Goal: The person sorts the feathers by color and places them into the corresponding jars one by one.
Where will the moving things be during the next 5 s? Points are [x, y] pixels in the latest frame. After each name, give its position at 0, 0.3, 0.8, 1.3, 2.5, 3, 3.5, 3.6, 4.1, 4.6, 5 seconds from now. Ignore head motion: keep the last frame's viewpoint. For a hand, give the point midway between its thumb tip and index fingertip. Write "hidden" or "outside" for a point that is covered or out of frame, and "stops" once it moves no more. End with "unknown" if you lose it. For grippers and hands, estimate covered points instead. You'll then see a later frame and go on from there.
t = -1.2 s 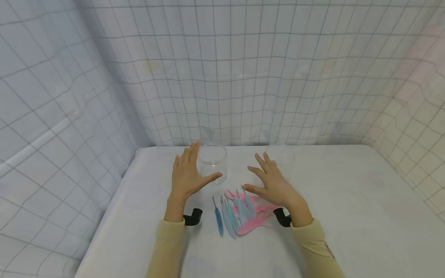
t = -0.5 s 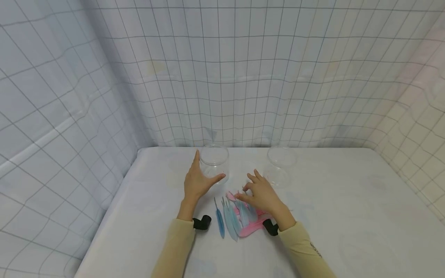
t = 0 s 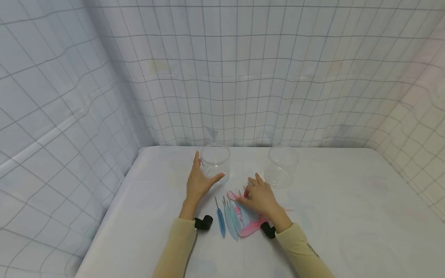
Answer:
light blue feather: [244, 214] [244, 214] [247, 212] [249, 212] [240, 173] [229, 150] [223, 152] [223, 152] [218, 168] stops
right hand: [235, 199] [235, 201] [236, 204] [236, 203] [236, 163] [230, 138] [221, 143] [220, 145] [227, 148] [230, 171] [235, 188]

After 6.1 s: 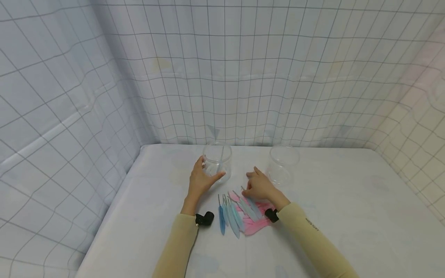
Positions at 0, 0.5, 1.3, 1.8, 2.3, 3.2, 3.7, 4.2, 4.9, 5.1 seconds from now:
light blue feather: [252, 203] [251, 197] [241, 166] [236, 145] [233, 142] [221, 165] stops
right hand: [240, 193] [238, 185] [234, 155] [234, 132] [231, 129] [227, 140] [229, 152] [228, 177] [230, 195] [230, 197]

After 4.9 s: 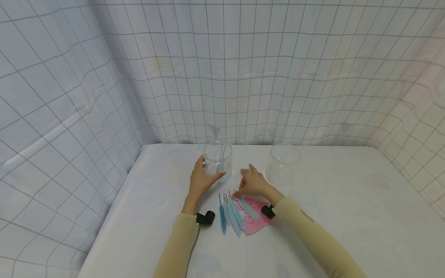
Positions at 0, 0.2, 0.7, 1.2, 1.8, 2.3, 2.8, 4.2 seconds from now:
light blue feather: [248, 208] [248, 208] [249, 208] [247, 199] [240, 175] [236, 152] [230, 143] [223, 163]
right hand: [231, 194] [231, 196] [232, 196] [233, 185] [233, 155] [238, 135] [234, 129] [227, 160]

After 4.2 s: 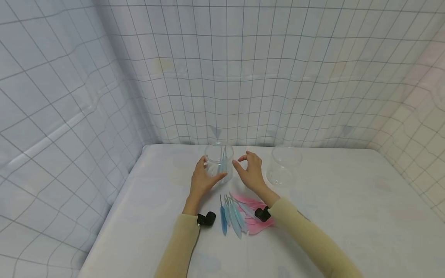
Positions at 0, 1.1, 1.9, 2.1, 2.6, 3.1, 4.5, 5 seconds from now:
light blue feather: [241, 219] [241, 219] [240, 215] [239, 211] [240, 198] [232, 163] [219, 164] [219, 164]
right hand: [229, 162] [225, 197] [227, 196] [228, 191] [229, 174] [230, 144] [223, 169] [225, 195]

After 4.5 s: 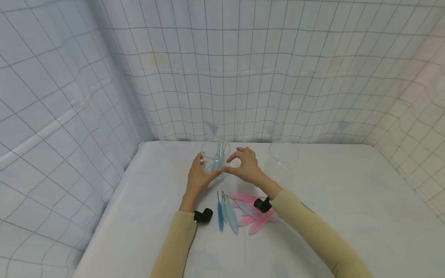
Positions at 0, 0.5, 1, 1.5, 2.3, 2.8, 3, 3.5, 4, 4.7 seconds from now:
light blue feather: [245, 208] [245, 208] [245, 208] [246, 206] [243, 192] [238, 164] [234, 153] [227, 138] [218, 161] [218, 161]
right hand: [220, 166] [222, 192] [224, 198] [225, 198] [222, 178] [225, 150] [224, 137] [224, 121] [220, 138] [222, 177]

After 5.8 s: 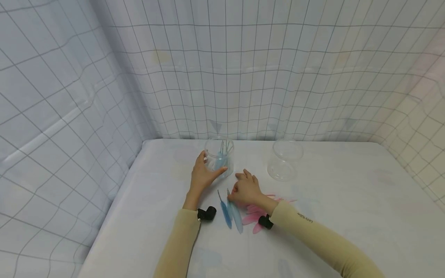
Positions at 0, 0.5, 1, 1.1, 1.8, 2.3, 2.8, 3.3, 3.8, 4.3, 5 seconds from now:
light blue feather: [236, 215] [238, 210] [235, 204] [238, 204] [237, 158] [230, 143] [223, 159] stops
right hand: [225, 198] [226, 195] [231, 193] [231, 193] [235, 147] [230, 132] [226, 142] [224, 173] [224, 196] [226, 201] [228, 200]

